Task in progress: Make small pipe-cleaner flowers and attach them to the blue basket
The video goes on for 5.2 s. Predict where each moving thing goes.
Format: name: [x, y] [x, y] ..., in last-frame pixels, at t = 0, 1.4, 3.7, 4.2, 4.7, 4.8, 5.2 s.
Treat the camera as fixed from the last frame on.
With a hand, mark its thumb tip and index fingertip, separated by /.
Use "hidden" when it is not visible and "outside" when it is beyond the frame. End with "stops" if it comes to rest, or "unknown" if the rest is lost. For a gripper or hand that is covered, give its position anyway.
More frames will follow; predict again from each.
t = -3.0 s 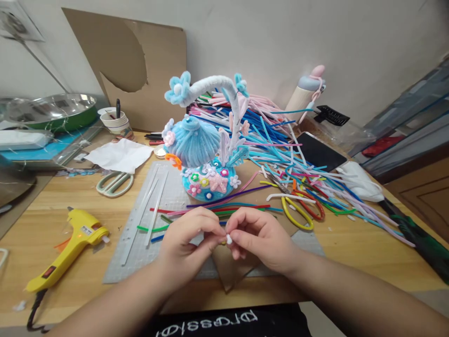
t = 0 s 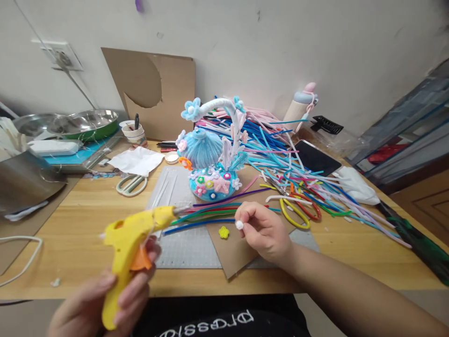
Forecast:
small white pipe-cleaner ball: [239, 225] [241, 224] [238, 236] [240, 228] [239, 208] stops
yellow hot glue gun: hidden [172, 242] hidden hidden [108, 227] [112, 225] [112, 227]
right hand: [240, 223]/[243, 227] [244, 225]/[246, 228] [241, 235]/[242, 237] [239, 225]/[243, 228] [234, 206]/[239, 209] stops

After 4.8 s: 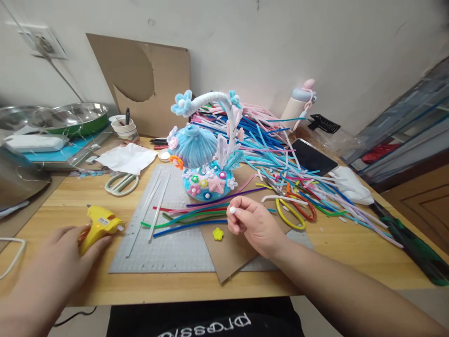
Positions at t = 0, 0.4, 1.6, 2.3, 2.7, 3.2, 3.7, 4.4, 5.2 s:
small white pipe-cleaner ball: [233, 210] [232, 211] [230, 221] [229, 224] [229, 224] [226, 221] [224, 218] [226, 218] hidden
yellow pipe-cleaner flower: [218, 234] [218, 234] [221, 219] [223, 221] [225, 225] [225, 226] [221, 216] stops
left hand: [106, 230]/[98, 229] [216, 235]/[223, 232] [226, 227]/[225, 217] [229, 230]/[225, 220] [229, 231]/[228, 222] [228, 230]/[227, 226] [228, 225]/[223, 215] [228, 214]/[225, 214] [230, 219]/[222, 224]
right hand: [228, 209]/[234, 212] [227, 209]/[232, 212] [230, 221]/[234, 222] [230, 225]/[234, 225] [229, 228]/[234, 228] [227, 230]/[233, 229] [229, 213]/[232, 220] stops

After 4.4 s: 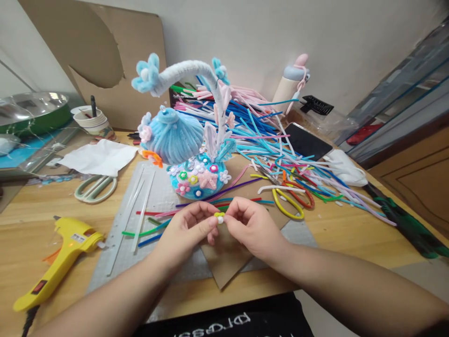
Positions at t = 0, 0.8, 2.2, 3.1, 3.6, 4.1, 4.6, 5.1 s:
small white pipe-cleaner ball: [220, 220] hidden hidden [179, 142] hidden hidden hidden hidden
yellow pipe-cleaner flower: [220, 216] [217, 219] [214, 217] [178, 142] [225, 171] [229, 164] stops
blue decorated pipe-cleaner basket: [192, 150] [192, 150] [192, 150] [192, 150] [192, 160] [197, 159] [202, 161] [196, 163]
left hand: [221, 217]/[218, 215] [224, 222]/[216, 227] [222, 221]/[214, 226] [147, 179]/[155, 170] [154, 163]/[162, 161] unknown
right hand: [223, 219]/[231, 224] [222, 216]/[228, 223] [217, 219]/[225, 226] [182, 143]/[187, 145] [237, 170]/[238, 169] [235, 165]/[233, 162] stops

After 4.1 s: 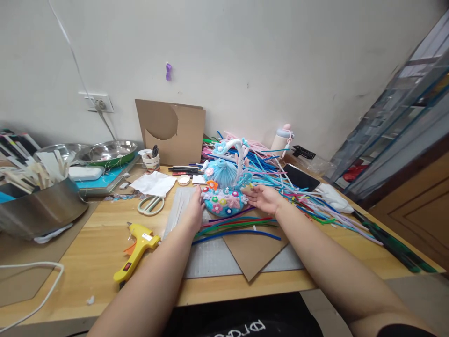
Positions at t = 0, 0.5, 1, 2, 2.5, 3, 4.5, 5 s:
small white pipe-cleaner ball: hidden hidden hidden [245, 182] [237, 183] [232, 186] hidden hidden
yellow pipe-cleaner flower: [248, 189] [248, 188] [247, 188] [245, 182] [236, 183] [231, 186] [240, 248] [239, 254]
yellow hot glue gun: [138, 246] [138, 246] [138, 246] [138, 246] [138, 246] [138, 246] [179, 270] [177, 275]
right hand: [252, 190]/[251, 188] [253, 190]/[252, 188] [251, 190]/[251, 188] [247, 182]/[248, 185] [240, 183]/[241, 187] [236, 184]/[238, 188] [250, 241]/[248, 248] [247, 246]/[246, 259]

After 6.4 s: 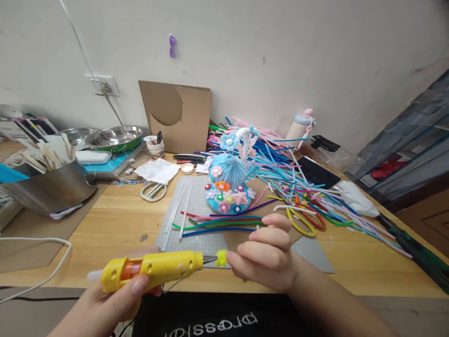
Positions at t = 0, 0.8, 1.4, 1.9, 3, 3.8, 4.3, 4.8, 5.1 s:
small white pipe-cleaner ball: hidden hidden hidden [257, 177] [240, 174] stops
yellow pipe-cleaner flower: [222, 257] [221, 260] [264, 187] [255, 177] [239, 174] stops
yellow hot glue gun: [153, 270] [153, 260] [142, 226] [138, 233] stops
left hand: [147, 271]/[157, 278] [148, 260]/[158, 269] [148, 232]/[139, 217] [219, 192]/[210, 182] [226, 184]/[214, 179] [225, 183]/[214, 179] [220, 182]/[211, 178] [218, 181]/[210, 177] [227, 178]/[200, 164]
right hand: [231, 251]/[231, 264] [236, 248]/[231, 259] [264, 188]/[266, 188] [257, 176]/[258, 179] [244, 172]/[246, 177] [249, 169]/[247, 173] [252, 166]/[251, 158] unknown

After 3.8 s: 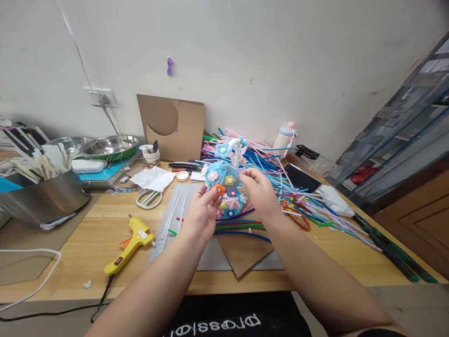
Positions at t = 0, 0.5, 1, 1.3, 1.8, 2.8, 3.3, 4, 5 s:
left hand: [219, 189]/[209, 185] [214, 187]/[206, 184] [213, 187]/[206, 183] [220, 184]/[196, 172] [226, 179]/[207, 167] [224, 179]/[205, 167] [197, 178]/[191, 172] [196, 189]/[196, 188] unknown
right hand: [240, 176]/[238, 179] [242, 173]/[241, 166] unknown

